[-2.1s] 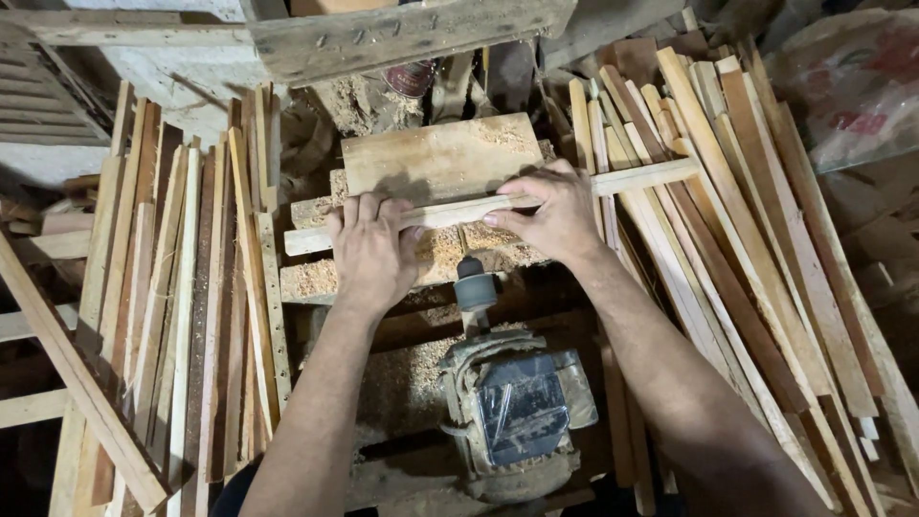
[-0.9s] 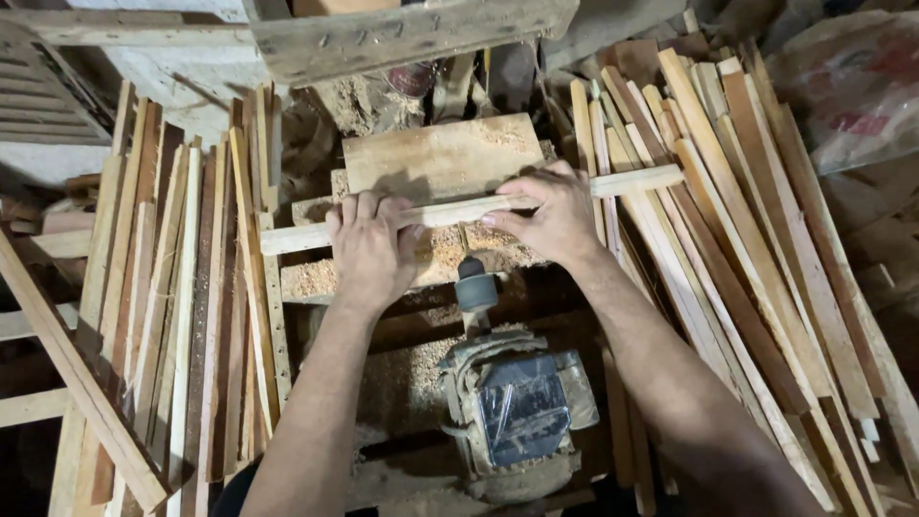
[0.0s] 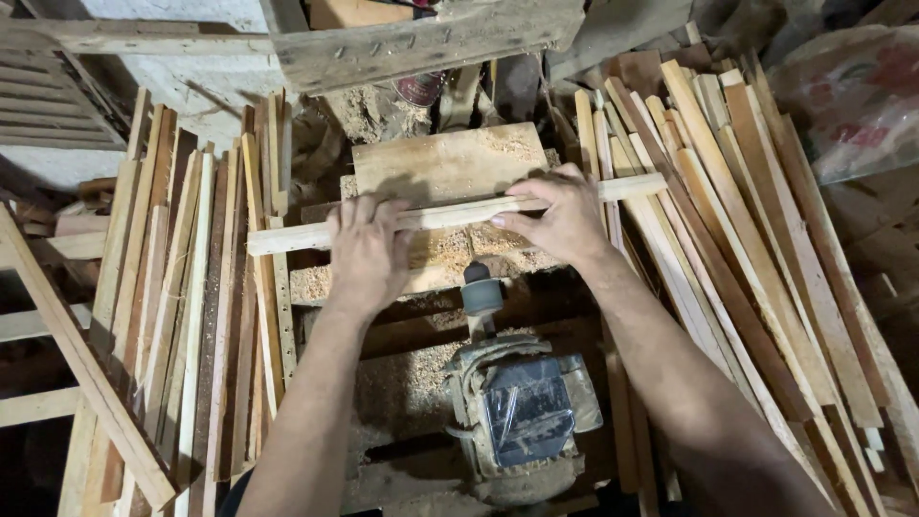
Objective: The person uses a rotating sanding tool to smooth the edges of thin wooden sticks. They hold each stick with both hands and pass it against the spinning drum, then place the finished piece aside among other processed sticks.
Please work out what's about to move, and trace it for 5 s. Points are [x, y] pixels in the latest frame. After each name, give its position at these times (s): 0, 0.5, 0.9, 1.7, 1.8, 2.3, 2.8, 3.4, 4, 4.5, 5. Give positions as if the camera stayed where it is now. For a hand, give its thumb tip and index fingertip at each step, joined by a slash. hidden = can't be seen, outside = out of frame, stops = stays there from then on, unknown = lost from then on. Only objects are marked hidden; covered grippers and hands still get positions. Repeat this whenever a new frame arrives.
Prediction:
long pale wooden stick: [457, 214] [456, 221] [456, 225] [439, 219] [438, 222] [439, 225] [418, 220] [417, 228] [403, 224] [398, 229] [398, 232]
left hand: [407, 240]/[399, 218] [423, 241]/[413, 222] [423, 244]/[415, 226] [427, 240]/[415, 220] [427, 239]/[416, 220] [429, 241]/[421, 224] [424, 241]/[418, 218] [431, 241]/[419, 222] [416, 239]/[403, 217] [425, 241]/[413, 220] [423, 244]/[414, 226]

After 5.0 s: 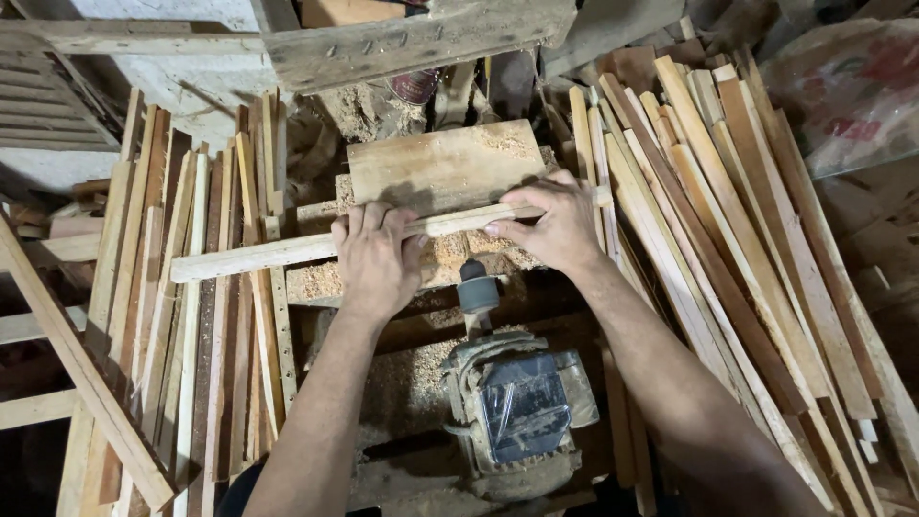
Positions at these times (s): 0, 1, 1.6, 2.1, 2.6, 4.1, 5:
long pale wooden stick: [393, 231] [372, 236] [357, 230] [353, 237] [353, 242] [317, 240] [310, 248]

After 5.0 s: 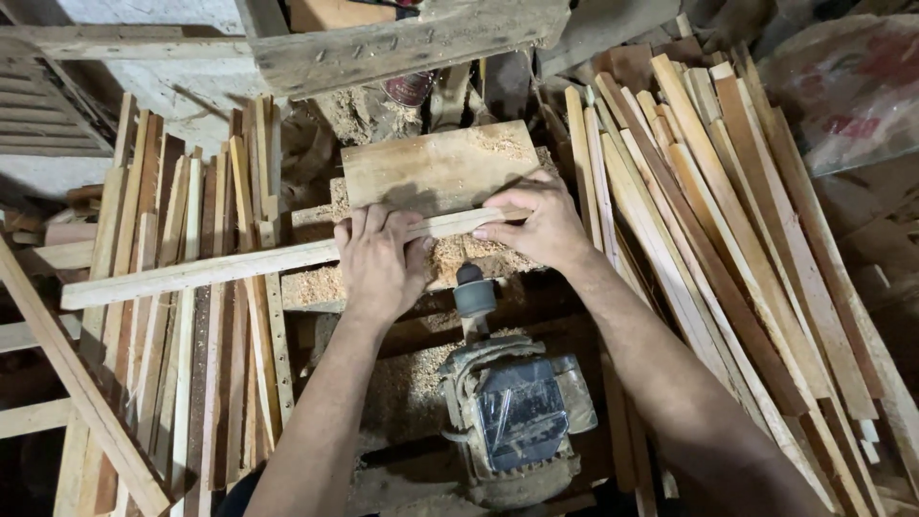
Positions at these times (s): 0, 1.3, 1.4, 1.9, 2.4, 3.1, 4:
long pale wooden stick: [304, 254] [283, 262] [270, 260] [264, 259] [262, 263] [240, 262] [239, 269]

